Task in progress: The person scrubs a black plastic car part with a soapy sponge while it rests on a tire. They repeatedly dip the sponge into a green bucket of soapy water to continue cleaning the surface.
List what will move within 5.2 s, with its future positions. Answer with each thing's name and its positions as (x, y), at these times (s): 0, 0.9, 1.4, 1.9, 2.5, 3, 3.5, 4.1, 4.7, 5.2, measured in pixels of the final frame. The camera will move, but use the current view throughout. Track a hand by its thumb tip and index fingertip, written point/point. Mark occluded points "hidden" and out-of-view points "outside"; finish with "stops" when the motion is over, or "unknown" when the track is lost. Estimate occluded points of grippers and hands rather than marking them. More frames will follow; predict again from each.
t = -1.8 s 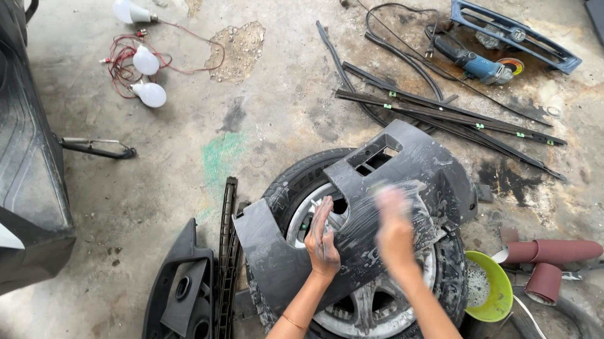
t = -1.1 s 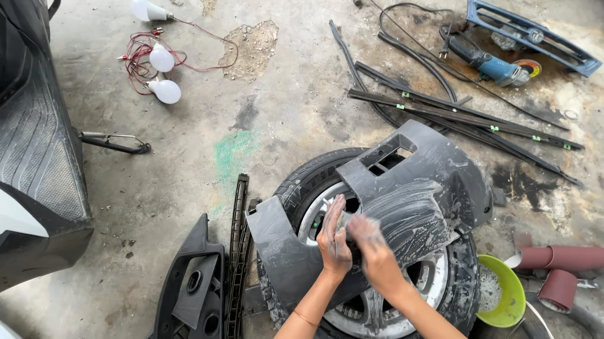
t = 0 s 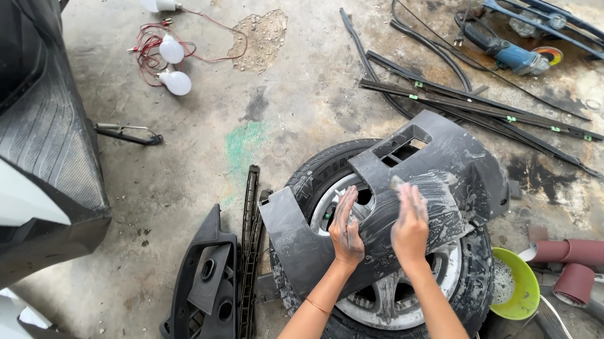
small gray scrubbing sponge: (402, 188) (372, 209) (418, 193) (420, 205) (447, 218) (400, 257) (420, 260) (483, 242) (471, 266) (470, 268)
left hand: (349, 217)/(357, 192) (350, 221)/(356, 192) (373, 216)/(373, 188) (400, 213)/(397, 187) (394, 228)/(399, 201) (391, 233)/(387, 202) (391, 232)/(387, 201) (415, 253)/(418, 222) (385, 291)/(405, 269) (445, 263)/(463, 238)
right hand: (406, 208)/(402, 188) (390, 218)/(379, 201) (424, 207)/(414, 190) (423, 224)/(418, 203) (437, 233)/(455, 215) (400, 288)/(406, 257) (411, 266)/(412, 252) (478, 247)/(481, 245) (474, 275)/(474, 272) (476, 278)/(468, 275)

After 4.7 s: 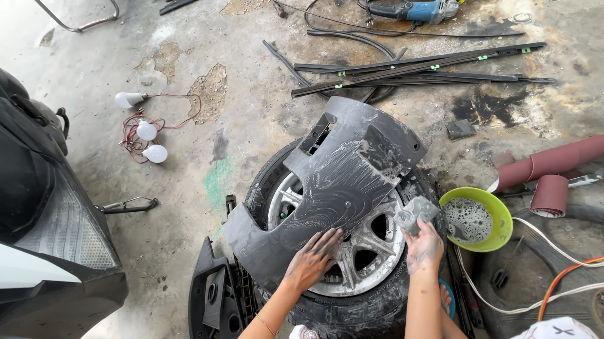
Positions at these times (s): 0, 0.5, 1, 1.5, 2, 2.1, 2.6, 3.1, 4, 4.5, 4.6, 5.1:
small gray scrubbing sponge: (416, 215) (424, 217) (416, 213) (391, 184) (372, 216) (396, 189) (364, 220) (390, 194) (389, 192) (392, 189) (392, 189) (389, 195)
left hand: (336, 262)/(343, 237) (390, 220)/(397, 193) (360, 239)/(367, 212) (345, 195)/(328, 168) (347, 193)/(330, 166) (346, 196)/(329, 168) (348, 192)/(329, 167) (349, 193)/(330, 164) (349, 188)/(330, 161) stops
right hand: (417, 222)/(425, 220) (429, 224)/(426, 224) (419, 215)/(427, 215) (383, 187)/(388, 187) (362, 216)/(365, 217) (390, 191)/(397, 192) (358, 222)/(358, 223) (383, 195)/(383, 199) (385, 199)/(385, 199) (389, 193)/(386, 197) (386, 194)/(389, 193) (385, 195)/(386, 199)

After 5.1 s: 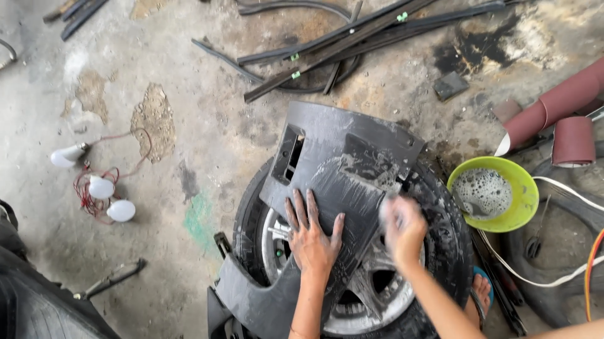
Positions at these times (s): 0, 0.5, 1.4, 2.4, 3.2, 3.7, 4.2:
small gray scrubbing sponge: (389, 204) (367, 250) (369, 244) (379, 212) (441, 208) (438, 206) (385, 202)
left hand: (343, 215)/(308, 191) (341, 216)/(307, 190) (338, 211)/(306, 188) (325, 209)/(305, 186) (373, 270)/(372, 239) (375, 262)/(376, 229) (320, 240)/(291, 217)
right hand: (385, 206)/(387, 209) (361, 257)/(360, 251) (359, 249)/(363, 248) (371, 211)/(374, 215) (446, 205)/(447, 201) (446, 201)/(449, 199) (380, 202)/(383, 205)

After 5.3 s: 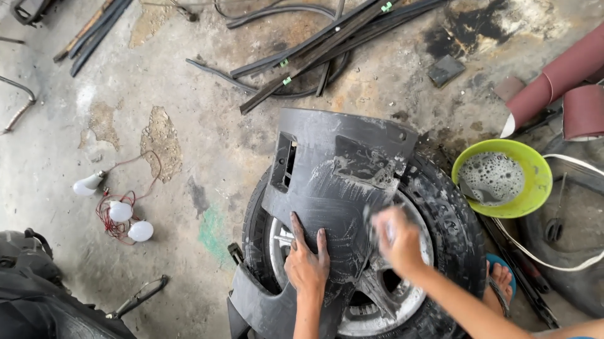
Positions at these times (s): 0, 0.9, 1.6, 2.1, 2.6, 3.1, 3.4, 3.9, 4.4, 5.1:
small gray scrubbing sponge: (374, 218) (371, 227) (390, 199) (402, 215) (373, 245) (387, 209) (390, 206) (390, 204) (377, 238) (393, 205)
right hand: (381, 219)/(380, 224) (376, 239)/(370, 240) (391, 194)/(395, 183) (402, 197)/(402, 193) (368, 244)/(379, 247) (386, 205)/(389, 215) (389, 201)/(391, 211) (391, 198)/(394, 211) (373, 233)/(378, 233) (389, 202)/(397, 204)

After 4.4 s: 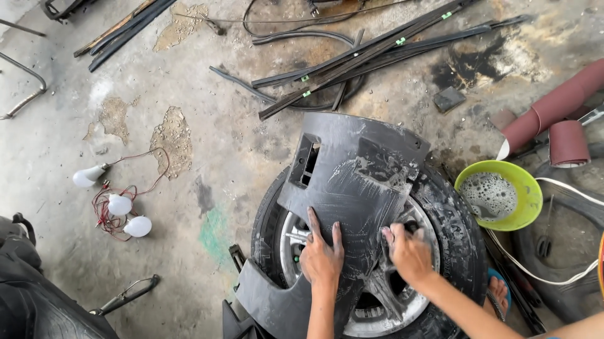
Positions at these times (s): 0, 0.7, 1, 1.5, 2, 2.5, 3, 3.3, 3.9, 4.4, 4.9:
black plastic car panel: (340, 217) (340, 217) (340, 217) (340, 217) (340, 217) (340, 217) (340, 217) (340, 217) (335, 211) (338, 209) (351, 230)
small gray scrubbing sponge: (389, 237) (403, 208) (397, 214) (398, 213) (411, 189) (439, 196) (437, 203) (422, 207) (374, 194) (381, 188) (381, 199)
left hand: (337, 226)/(307, 209) (338, 222)/(308, 206) (336, 221)/(306, 204) (338, 222)/(309, 206) (352, 235)/(333, 212) (409, 222)/(412, 193) (389, 263)/(380, 231) (404, 222)/(400, 192) (319, 233)/(317, 246) (323, 228)/(323, 245) (338, 244)/(337, 262)
right hand: (385, 232)/(389, 234) (400, 206)/(407, 207) (390, 207)/(397, 208) (392, 211)/(402, 211) (405, 184)/(418, 187) (448, 181)/(449, 186) (443, 189)/(441, 192) (428, 194)/(428, 191) (361, 193)/(366, 202) (373, 187)/(378, 194) (376, 198)/(377, 199)

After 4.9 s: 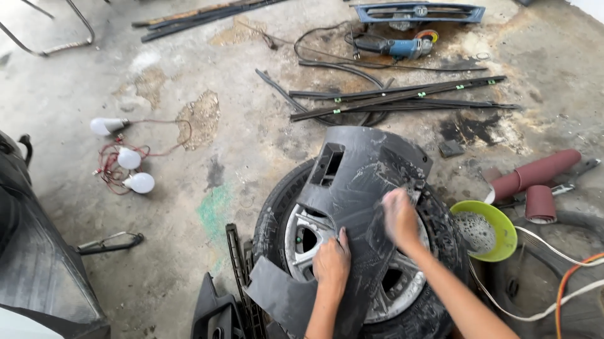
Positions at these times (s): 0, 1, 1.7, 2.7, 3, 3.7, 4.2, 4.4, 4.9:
black plastic car panel: (357, 224) (359, 222) (367, 213) (357, 223) (354, 222) (355, 214) (355, 217) stops
small gray scrubbing sponge: (393, 200) (381, 169) (484, 220) (377, 193) (368, 194) (370, 200) (370, 209) (393, 173) (391, 171)
left hand: (345, 231)/(337, 251) (338, 236)/(333, 245) (464, 228)/(449, 209) (342, 229)/(338, 247) (339, 228)/(340, 246) stops
right hand: (389, 197)/(388, 200) (370, 181)/(372, 171) (490, 224)/(482, 215) (377, 198)/(368, 202) (367, 201)/(355, 204) (359, 209)/(359, 205) (358, 217)/(358, 214) (384, 176)/(388, 167) (380, 175)/(383, 168)

